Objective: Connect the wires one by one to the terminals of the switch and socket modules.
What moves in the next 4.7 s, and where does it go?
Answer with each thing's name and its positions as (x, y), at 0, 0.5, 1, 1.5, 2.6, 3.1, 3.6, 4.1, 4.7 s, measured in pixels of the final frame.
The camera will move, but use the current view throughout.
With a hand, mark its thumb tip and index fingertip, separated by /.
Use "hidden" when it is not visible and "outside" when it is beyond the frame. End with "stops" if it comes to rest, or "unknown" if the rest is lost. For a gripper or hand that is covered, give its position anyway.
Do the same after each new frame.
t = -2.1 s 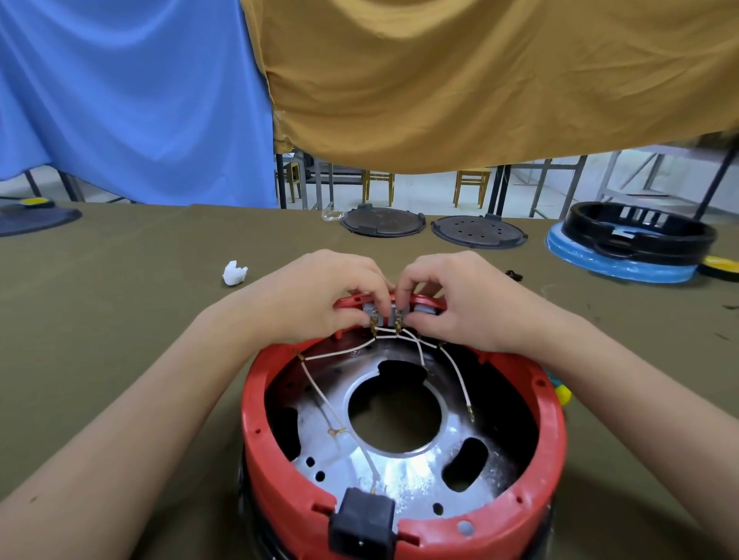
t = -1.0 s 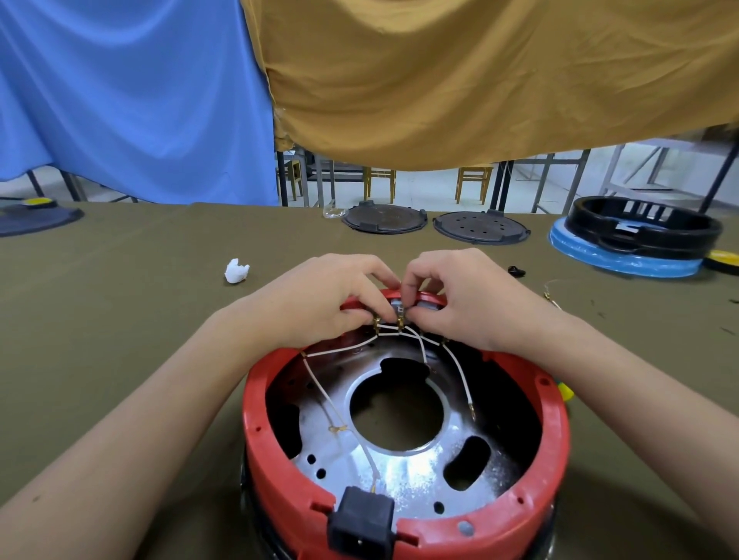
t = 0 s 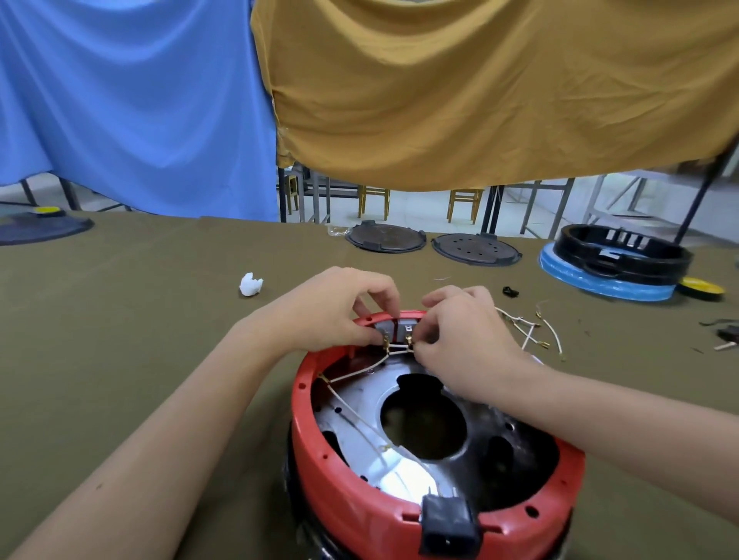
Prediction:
red round cooker housing: (434, 445) (434, 447) (433, 446) (433, 446) (444, 455) (444, 453) (429, 433) (424, 420) (432, 427)
branched white wire harness: (520, 321) (520, 321) (520, 321) (520, 321) (520, 321) (520, 321) (520, 321) (528, 320) (523, 294)
left hand: (382, 339)/(399, 318) (382, 337)/(407, 340) (381, 336)/(405, 340) (380, 337)/(405, 341) (373, 342)/(389, 318) (363, 332)/(387, 321) (376, 325)/(390, 305) (394, 311)/(400, 309) (396, 318)/(403, 313)
right hand: (420, 341)/(414, 351) (424, 338)/(402, 345) (420, 339)/(402, 343) (421, 337)/(404, 342) (367, 337)/(386, 337) (375, 334)/(383, 340) (467, 288)/(461, 296) (536, 316)/(531, 323) (514, 303)/(517, 321)

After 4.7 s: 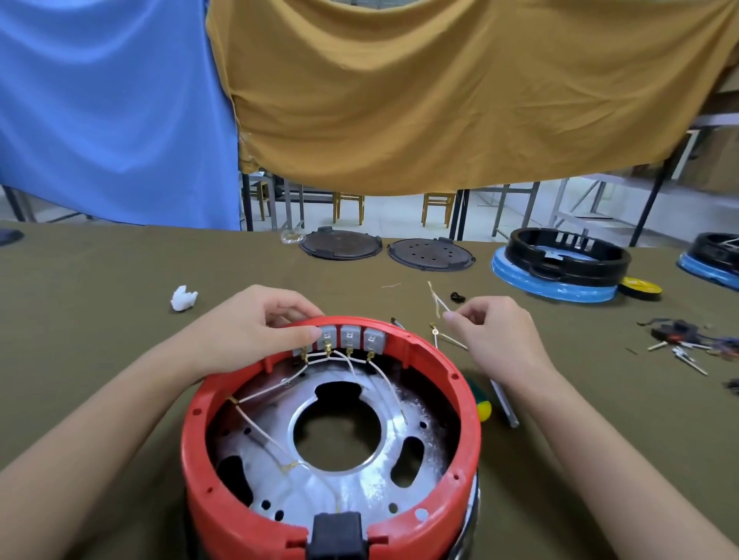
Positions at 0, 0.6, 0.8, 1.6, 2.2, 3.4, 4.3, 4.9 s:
red round cooker housing: (331, 445) (331, 445) (331, 445) (331, 445) (331, 445) (331, 445) (331, 445) (339, 465)
branched white wire harness: (442, 304) (439, 295) (440, 322) hidden hidden hidden hidden hidden
short white wire with brass terminals: (453, 341) (453, 341) (453, 341) (374, 311) (359, 316) (350, 309) (341, 329) (307, 362)
left hand: (319, 332)/(328, 327) (324, 329)/(332, 327) (323, 328)/(334, 327) (334, 316)/(343, 273) (353, 319)/(358, 322) (342, 316)/(349, 326) (337, 327)/(344, 329) (253, 359)/(277, 349)
right hand: (447, 311)/(450, 329) (439, 306)/(431, 320) (472, 311)/(454, 307) (391, 313)/(394, 305) (367, 327)/(367, 309) (376, 329)/(367, 304) (355, 332)/(344, 307) (330, 360)/(312, 361)

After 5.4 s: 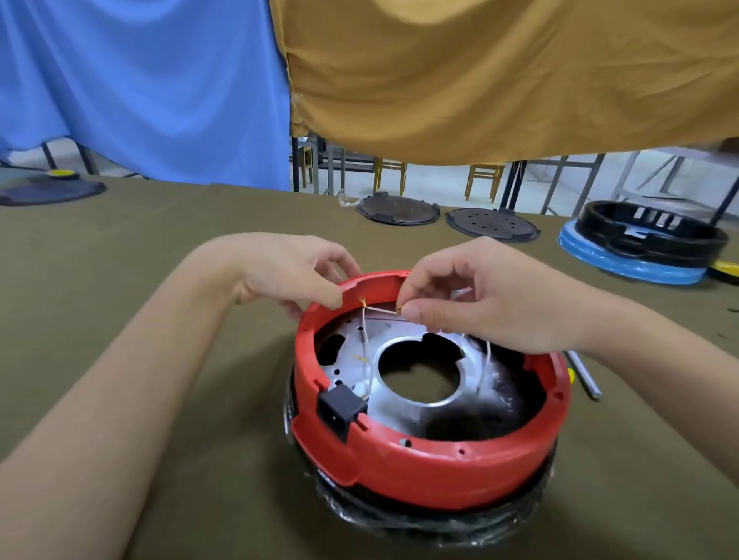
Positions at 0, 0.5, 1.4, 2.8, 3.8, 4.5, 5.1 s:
red round cooker housing: (427, 398) (433, 396) (422, 378) stops
short white wire with brass terminals: (400, 309) (360, 315) (343, 312) (342, 317) (346, 316) (354, 314) (359, 323)
left hand: (345, 306)/(365, 287) (350, 289)/(367, 268) (328, 306)/(369, 281) (327, 304)/(369, 282) (330, 303)/(371, 280) stops
right hand: (401, 312)/(402, 314) (355, 314)/(355, 321) (354, 306)/(352, 315) (346, 309)/(344, 317) (347, 307)/(349, 318) (359, 305)/(362, 316) (366, 316)/(369, 323)

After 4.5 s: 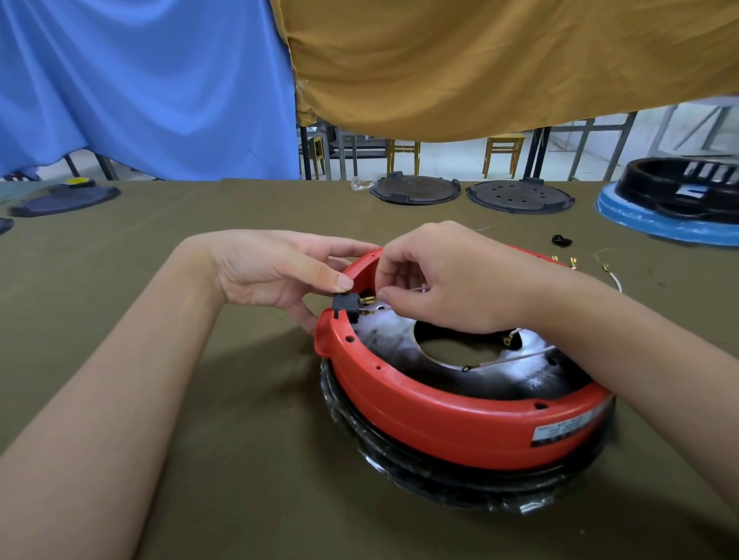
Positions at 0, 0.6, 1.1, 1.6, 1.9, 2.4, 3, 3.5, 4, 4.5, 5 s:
red round cooker housing: (464, 372) (464, 372) (464, 372) (464, 372) (464, 372) (464, 372) (476, 361) (426, 358) (437, 357) (442, 364) (442, 364)
short white wire with brass terminals: (373, 300) (379, 310) (371, 314) (372, 313) (370, 313) (364, 313) (399, 317) stops
longer white wire with ring terminal: (614, 279) (614, 279) (614, 279) (614, 279) (614, 279) (614, 279) (614, 279) (614, 279) (610, 274) (473, 189) (431, 236)
left hand: (347, 291)/(390, 262) (351, 291)/(394, 261) (353, 293)/(396, 263) (352, 291)/(393, 262) (352, 291)/(393, 262) (352, 292)/(396, 261) (378, 272)/(398, 256) (367, 264)/(380, 250) (380, 263)/(404, 252) (398, 200)/(404, 193) (408, 205)/(422, 201)
right hand: (379, 291)/(383, 304) (388, 302)/(391, 310) (383, 309)/(386, 317) (374, 317)/(376, 316) (381, 315)/(382, 314) (369, 313)/(368, 317) (525, 195)/(512, 201) (614, 232)/(600, 233) (623, 281)/(634, 291) (476, 197)/(481, 222) (424, 240)/(430, 253)

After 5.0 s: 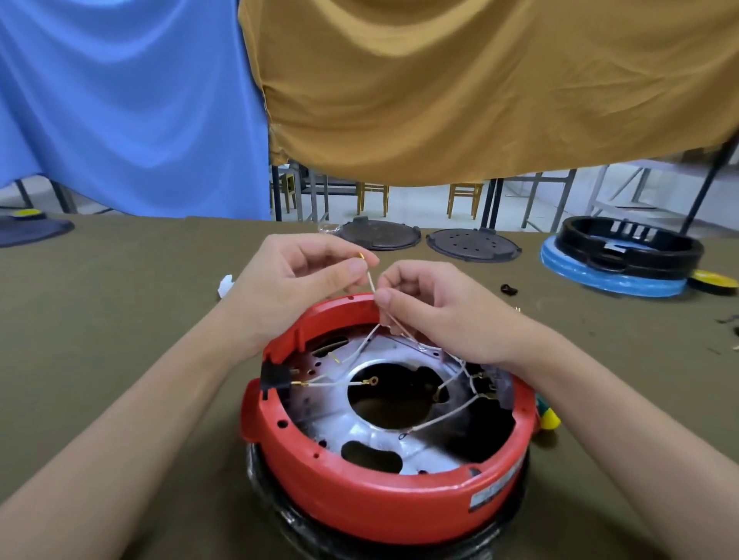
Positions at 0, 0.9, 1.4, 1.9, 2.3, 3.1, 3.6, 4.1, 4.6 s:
red round cooker housing: (388, 421) (388, 421) (392, 422) (358, 453) (385, 424) (408, 459) (411, 468) stops
longer white wire with ring terminal: (379, 298) (407, 313) (408, 319) (432, 317) (427, 327) (414, 381) (397, 395) (400, 394) (406, 380)
left hand: (360, 267)/(373, 263) (339, 301)/(354, 296) (338, 304)/(355, 297) (343, 318)/(354, 311) (290, 343)/(310, 337) (361, 314)/(357, 325) (364, 320)/(352, 337) stops
right hand: (375, 297)/(380, 311) (388, 288)/(379, 304) (384, 296)/(369, 291) (407, 274)/(400, 292) (415, 287)/(417, 307) (386, 343)/(399, 363) (375, 363)/(390, 378) (375, 359)/(381, 366) (378, 355)/(378, 367)

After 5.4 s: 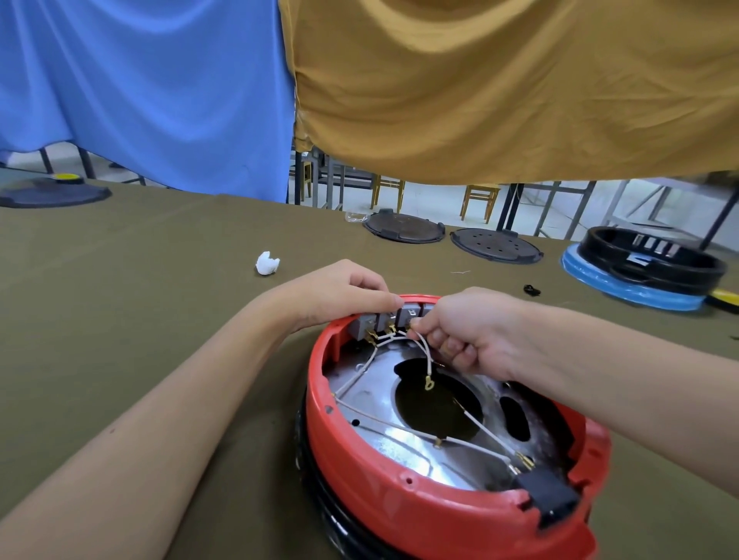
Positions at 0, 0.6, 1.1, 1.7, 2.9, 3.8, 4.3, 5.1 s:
red round cooker housing: (455, 430) (455, 430) (455, 430) (455, 430) (455, 430) (435, 401) (446, 408) (464, 401)
longer white wire with ring terminal: (426, 352) (452, 367) (450, 366) (471, 369) (455, 367) (438, 316) (431, 319) (407, 331)
left hand: (409, 300)/(389, 318) (401, 301)/(414, 306) (403, 302)/(414, 307) (399, 305)/(419, 305) (403, 305)/(418, 309) (341, 313)/(364, 307) (355, 318)/(367, 304) (380, 305)/(399, 295)
right hand: (416, 331)/(410, 339) (437, 342)/(451, 336) (435, 341)/(446, 341) (436, 337)/(436, 342) (432, 343)/(444, 334) (420, 284)/(413, 286) (405, 335)/(401, 336) (404, 335)/(408, 342)

